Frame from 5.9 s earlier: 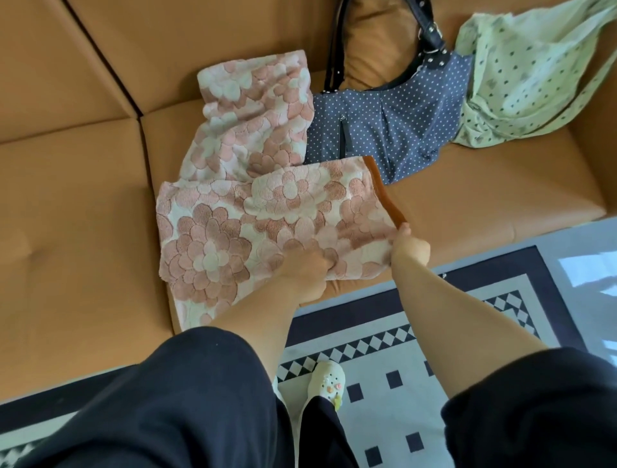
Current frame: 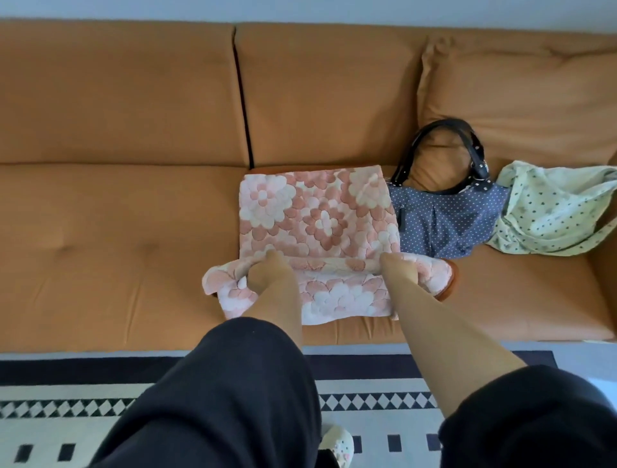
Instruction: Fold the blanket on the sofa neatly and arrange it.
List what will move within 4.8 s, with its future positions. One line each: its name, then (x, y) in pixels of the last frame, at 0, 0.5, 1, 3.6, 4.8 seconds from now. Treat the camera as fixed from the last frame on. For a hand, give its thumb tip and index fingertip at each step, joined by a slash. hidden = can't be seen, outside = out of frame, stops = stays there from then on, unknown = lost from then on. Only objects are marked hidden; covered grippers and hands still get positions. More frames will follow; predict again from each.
pink floral blanket: hidden hidden (317, 244) (309, 228) (300, 224)

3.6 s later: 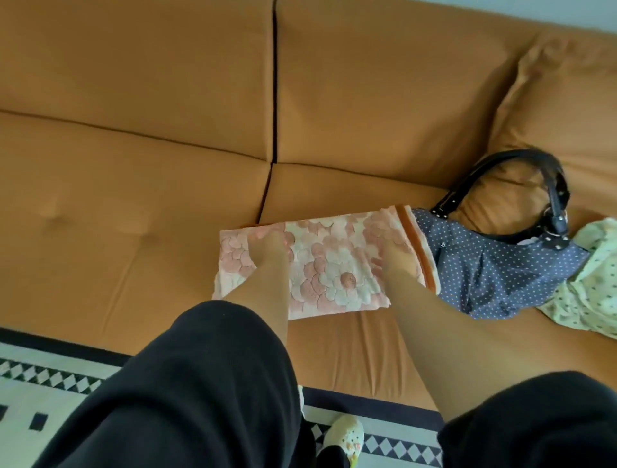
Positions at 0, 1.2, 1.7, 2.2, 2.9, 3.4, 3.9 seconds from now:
pink floral blanket: (326, 262) (326, 258) (323, 259) (321, 256) (382, 291) (445, 328) (507, 366)
left hand: (277, 239)/(278, 228) (248, 210)/(248, 197) (320, 252)/(319, 232) (320, 257)/(319, 236) (414, 313)/(424, 283) unknown
right hand: (384, 248)/(371, 254) (323, 253)/(340, 243) unknown

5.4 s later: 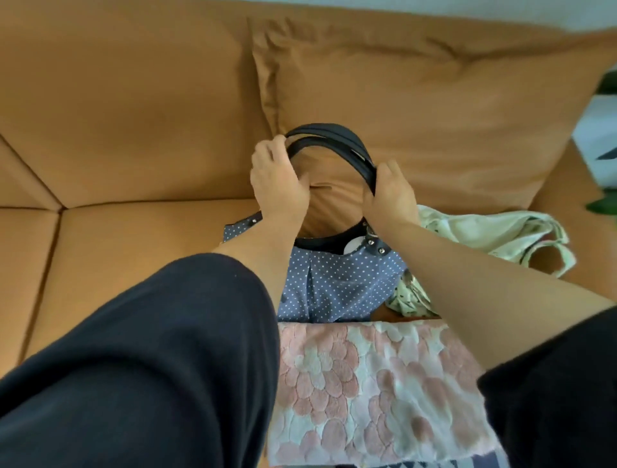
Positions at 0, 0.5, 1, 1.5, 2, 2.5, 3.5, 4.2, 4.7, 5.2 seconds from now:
navy polka-dot handbag: (323, 278) (335, 271) (338, 269) (340, 280) (318, 259) (318, 259) (318, 259) (326, 271) (327, 262) (334, 267)
pale green patterned cloth bag: (482, 241) (482, 241) (482, 241) (482, 241) (482, 241) (465, 275) (477, 253) stops
left hand: (304, 175)/(279, 137) (320, 62)/(333, 44) (332, 58)/(342, 54) (329, 188)/(352, 131) (419, 232)/(448, 203) (432, 234)/(431, 224) (389, 322)/(387, 325) (327, 320)/(323, 321) (330, 295)/(339, 301) (322, 251)/(320, 235)
right hand: (370, 180)/(373, 180) (413, 137)/(416, 142) (402, 135)/(408, 141) (400, 221)/(409, 223) (485, 259)/(493, 237) (460, 262)/(467, 230) (434, 318)/(431, 313) (369, 345)/(377, 332) (384, 311)/(380, 304) (364, 259)/(363, 252)

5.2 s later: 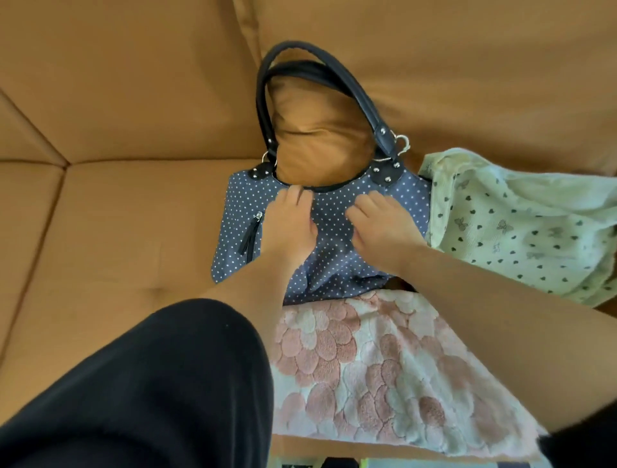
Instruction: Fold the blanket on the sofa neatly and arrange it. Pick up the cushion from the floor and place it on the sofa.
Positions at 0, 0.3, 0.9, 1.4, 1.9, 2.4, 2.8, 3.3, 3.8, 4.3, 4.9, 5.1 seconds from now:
navy polka-dot handbag: (326, 236) (326, 243) (319, 221) (306, 232) (304, 237) (303, 245) (293, 218) (289, 226) stops
left hand: (310, 216)/(310, 197) (309, 220)/(308, 171) (273, 165)/(285, 176) (271, 166)/(279, 167) (266, 188)/(275, 195) (295, 239)/(270, 223) (301, 251)/(314, 247) (289, 296)/(291, 276) (338, 319)/(344, 286) (352, 319)/(374, 283) outside outside
right hand: (360, 228)/(359, 218) (332, 227)/(339, 183) (353, 170)/(348, 171) (346, 214)/(321, 191) (321, 299)/(313, 291) (333, 293)/(337, 291) (361, 297)/(363, 302) (344, 317)/(361, 288) (365, 319)/(379, 287) (415, 346)/(441, 311) outside outside

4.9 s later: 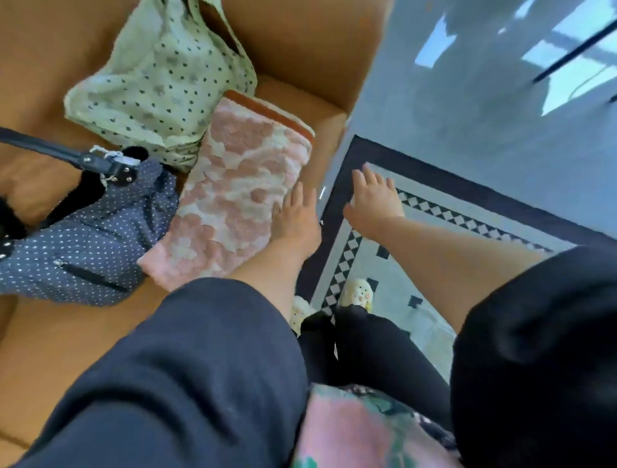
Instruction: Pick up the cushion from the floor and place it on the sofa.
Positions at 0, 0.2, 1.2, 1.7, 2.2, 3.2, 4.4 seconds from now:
left hand: (310, 217)/(308, 183) (389, 209)/(395, 177) outside outside outside outside outside
right hand: (347, 200)/(356, 167) (441, 214)/(457, 185) outside outside outside outside outside

